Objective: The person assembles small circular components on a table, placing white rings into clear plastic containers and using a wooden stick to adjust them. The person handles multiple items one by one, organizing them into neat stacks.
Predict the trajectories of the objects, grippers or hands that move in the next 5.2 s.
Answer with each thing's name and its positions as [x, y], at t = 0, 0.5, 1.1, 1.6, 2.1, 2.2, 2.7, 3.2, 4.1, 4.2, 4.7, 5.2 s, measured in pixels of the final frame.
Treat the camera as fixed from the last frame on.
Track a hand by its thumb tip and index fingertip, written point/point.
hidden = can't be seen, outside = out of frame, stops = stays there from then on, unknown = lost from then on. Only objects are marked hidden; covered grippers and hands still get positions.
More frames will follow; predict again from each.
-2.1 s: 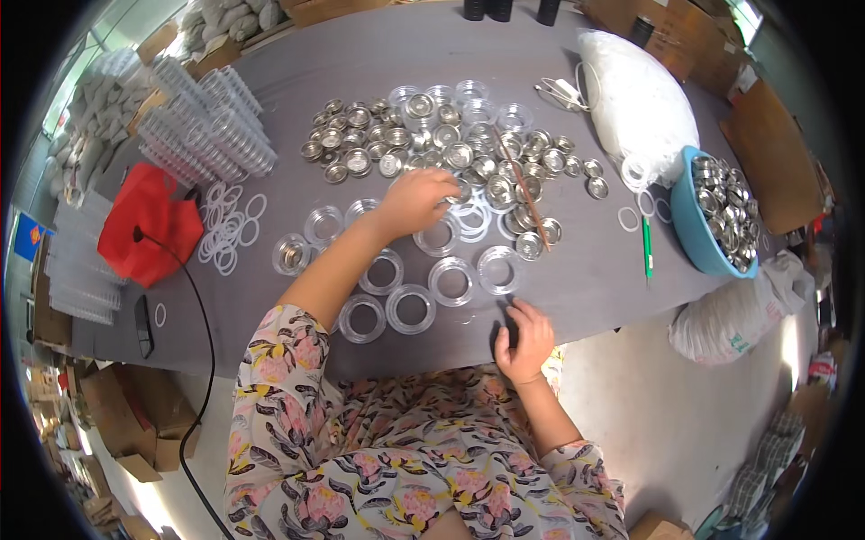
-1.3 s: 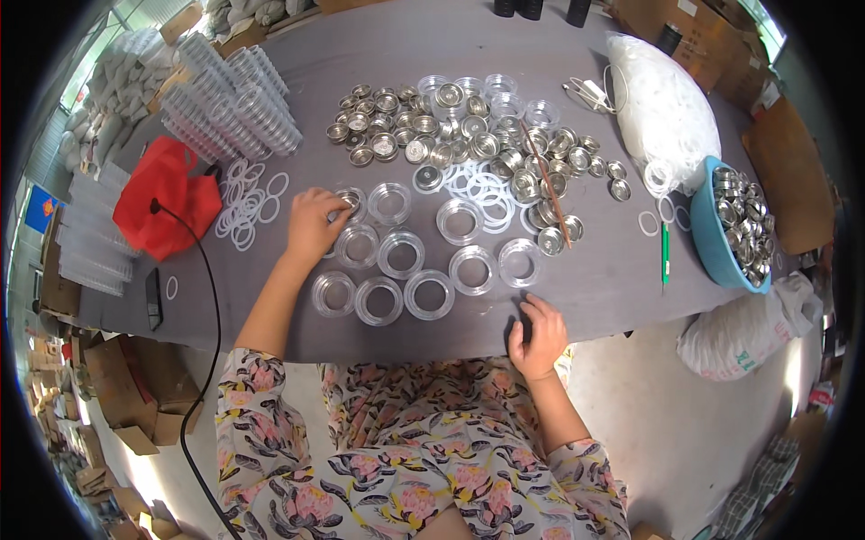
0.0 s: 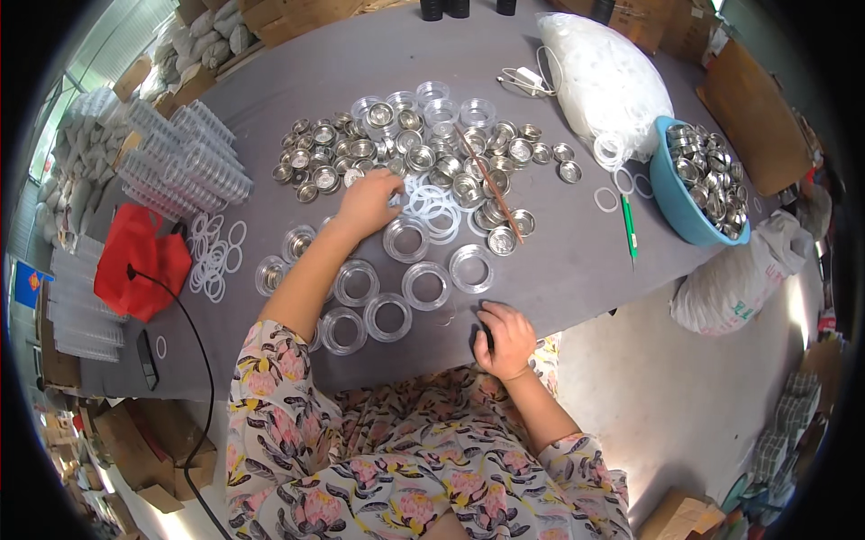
small metal cap: [273, 275] [273, 275] [273, 275] [273, 275] [273, 275] [273, 275] [273, 275] [273, 275] [273, 275] [273, 275] [263, 265] [254, 291]
clear round plastic container: [273, 275] [273, 275] [273, 275] [273, 275] [273, 275] [273, 275] [273, 275] [273, 275] [273, 275] [273, 275] [263, 264] [255, 293]
white plastic ring: hidden hidden hidden hidden hidden hidden [274, 276] [408, 354] [430, 351] [433, 353] [423, 359] [423, 360]
white plastic ring: hidden hidden hidden hidden hidden hidden hidden [399, 366] [304, 333] stops
left hand: [392, 208]/[397, 193] [397, 214]/[408, 199] [369, 220]/[375, 192] [366, 203]/[362, 183] [393, 202]/[390, 195] [385, 199]/[385, 190] [264, 288]/[263, 282] [385, 373]/[384, 360] [289, 329]/[271, 315] [286, 308]/[258, 286] [276, 268]/[253, 250] [274, 298]/[243, 280]
right hand: [484, 327]/[485, 312] [483, 326]/[483, 313] [483, 327]/[482, 314] [483, 326]/[482, 313] [486, 328]/[486, 315] [486, 327]/[486, 314] [485, 325]/[486, 311] [411, 347]/[397, 337] [435, 343]/[417, 341] [437, 344]/[421, 340] [422, 355]/[414, 352] [423, 355]/[414, 352]

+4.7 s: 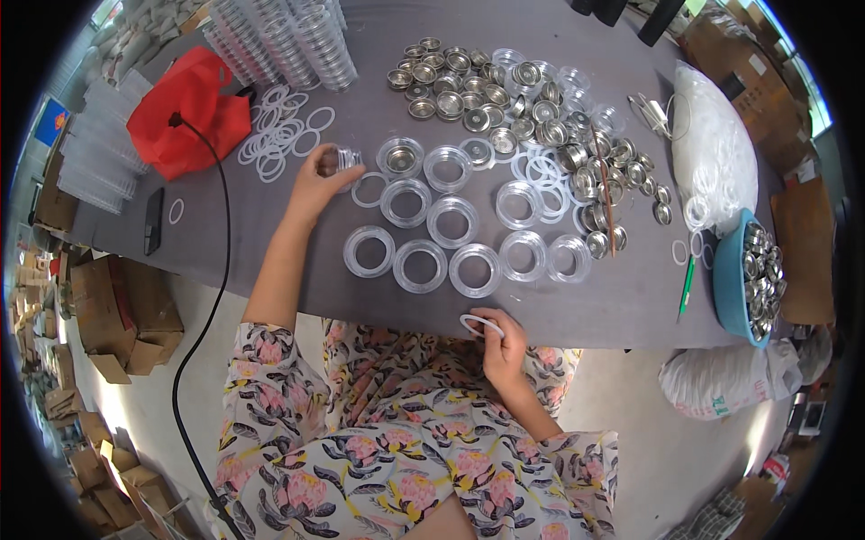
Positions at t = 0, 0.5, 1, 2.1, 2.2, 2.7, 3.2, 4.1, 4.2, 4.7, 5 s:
small metal cap: [400, 159] [400, 159] [400, 159] [400, 159] [407, 151] [404, 162] [386, 128] [372, 128] [377, 129] [383, 135] [388, 131]
small metal cap: [346, 161] [323, 186] [345, 202] stops
clear round plastic container: [346, 161] [325, 188] [318, 199] [330, 224] stops
clear round plastic container: [400, 158] [400, 158] [400, 158] [400, 158] [407, 151] [404, 161] [388, 128] [371, 130] [376, 132] [387, 133] [383, 114]
white plastic ring: [482, 325] [483, 326] [485, 323] [475, 327] [476, 328] [473, 328] [466, 329] stops
left hand: [358, 170]/[334, 141] [342, 200]/[311, 168] [330, 206]/[298, 176] [386, 178]/[396, 132] [397, 164]/[422, 119] [384, 177]/[426, 143] [397, 143]/[375, 104] [376, 159]/[360, 114] [378, 157]/[363, 113] [380, 149]/[378, 133] [376, 119]/[376, 119]

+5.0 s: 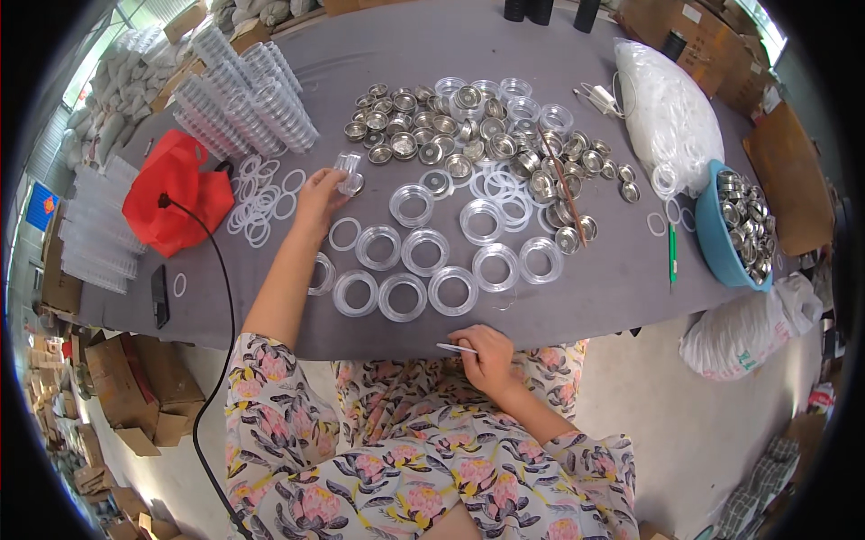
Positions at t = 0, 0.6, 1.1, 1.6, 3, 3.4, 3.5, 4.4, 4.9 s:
clear round plastic container: [346, 167] [354, 196] [373, 198] stops
white plastic ring: [457, 348] [455, 348] [457, 342] [436, 312] [313, 275] stops
white plastic ring: [345, 234] [345, 234] [345, 234] [345, 234] [345, 234] [345, 234] [345, 234] [345, 234] [367, 184]
white plastic ring: hidden hidden hidden hidden [271, 197] [354, 173] [369, 191] [378, 190] [378, 190]
left hand: [341, 173]/[342, 173] [348, 194]/[338, 174] [365, 218]/[358, 201] [408, 301]/[407, 296] [285, 206]/[281, 203] [343, 183]/[340, 178] [360, 193]/[359, 188] [334, 224]/[329, 216] [346, 184]/[343, 179]
right hand: [462, 341]/[457, 337] [460, 341]/[457, 337] [463, 333]/[459, 330] [461, 330]/[459, 312] [488, 331]/[484, 325] [484, 333]/[482, 326] stops

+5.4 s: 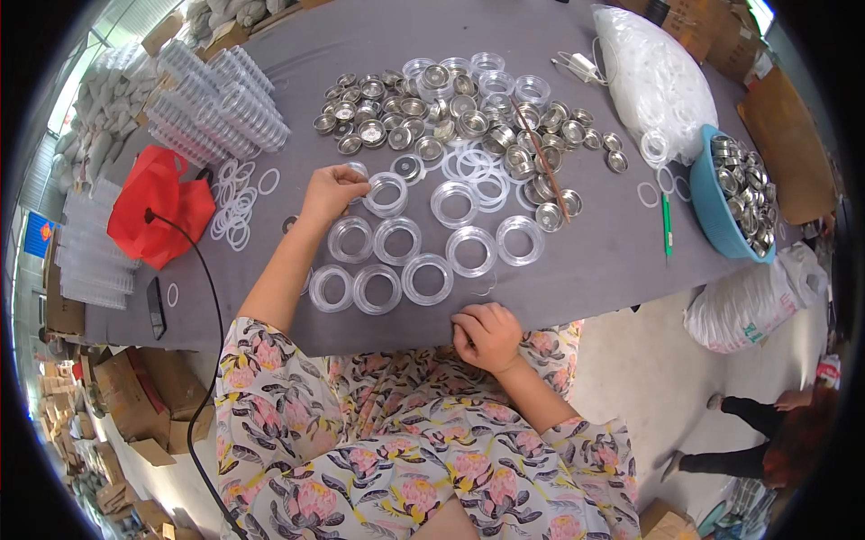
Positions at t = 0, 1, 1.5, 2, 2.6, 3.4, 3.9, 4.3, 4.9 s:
white plastic ring: [269, 181] [274, 170] [459, 202] [454, 205] stops
white plastic ring: hidden hidden hidden hidden hidden [414, 285] [459, 304] [415, 270] [397, 239]
white plastic ring: hidden hidden hidden hidden hidden [421, 294] [452, 324] [499, 283] [489, 292]
left hand: [367, 188]/[363, 183] [290, 176]/[284, 174] [449, 217]/[454, 211] [450, 215]/[454, 212] [270, 215]/[250, 202] [405, 267]/[409, 278] [433, 312]/[435, 307] [389, 270]/[390, 267] [385, 257]/[392, 250]
right hand: [463, 325]/[459, 318] [462, 327]/[460, 321] [460, 327]/[457, 320] [461, 327]/[459, 320] [471, 323]/[468, 318] [456, 299]/[452, 279] [460, 318]/[448, 316] [508, 297]/[484, 297] [498, 303]/[478, 305]

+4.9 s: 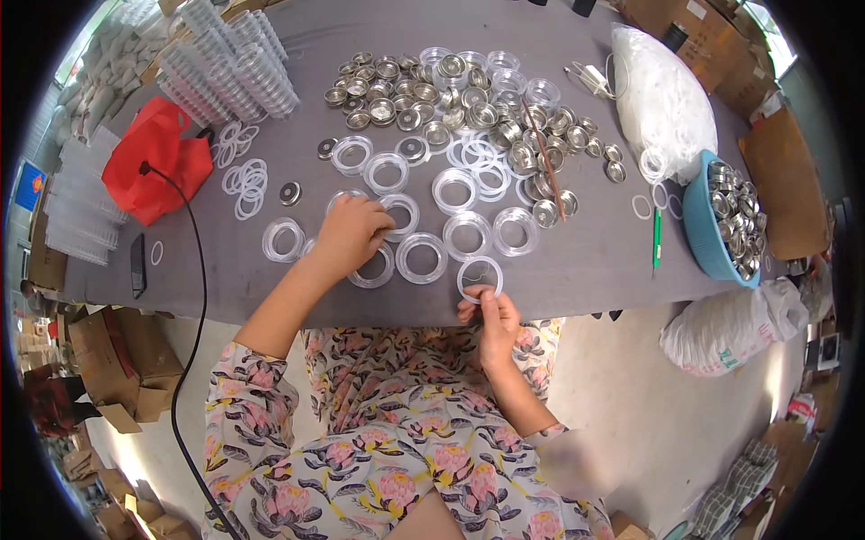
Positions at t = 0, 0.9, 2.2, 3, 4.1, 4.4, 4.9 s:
white plastic ring: [480, 279] [362, 194] [347, 210] stops
white plastic ring: hidden hidden [277, 172] [373, 262] stops
white plastic ring: hidden hidden hidden hidden [301, 167] [459, 211] [469, 241]
left hand: [379, 233]/[388, 228] [344, 200]/[344, 193] [266, 192]/[264, 185] [402, 278]/[412, 272] [291, 177]/[287, 169] [438, 225]/[450, 215] [452, 260]/[460, 253]
right hand: [489, 290]/[467, 290] [467, 301]/[460, 291] [462, 307]/[455, 304] [457, 307]/[452, 304] [455, 312]/[451, 309] stops

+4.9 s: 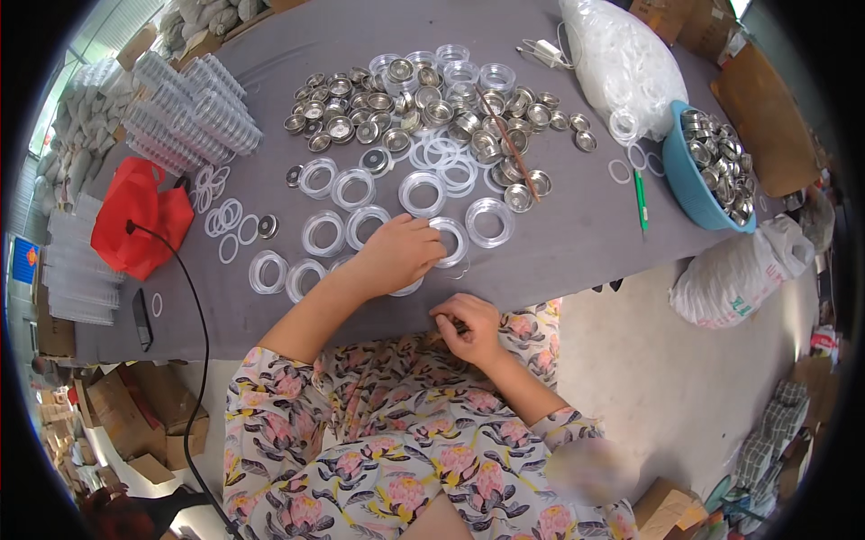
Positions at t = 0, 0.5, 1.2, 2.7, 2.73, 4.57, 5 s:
clear round plastic container: [462, 96] [462, 96] [462, 96] [462, 96] [462, 96] [310, 157] [288, 208]
white plastic ring: [228, 248] [233, 246] [386, 185] [491, 225] stops
left hand: [432, 262]/[439, 254] [238, 246]/[232, 238] [356, 197]/[357, 182] [459, 199]/[462, 169] [459, 189]/[462, 157] [309, 175]/[298, 170] [294, 230]/[287, 221]
right hand: [443, 314]/[440, 313] [441, 316]/[439, 315] [443, 315]/[440, 314] [537, 214]/[546, 199] [533, 212]/[543, 195] [535, 202]/[538, 199] [539, 203]/[541, 201]

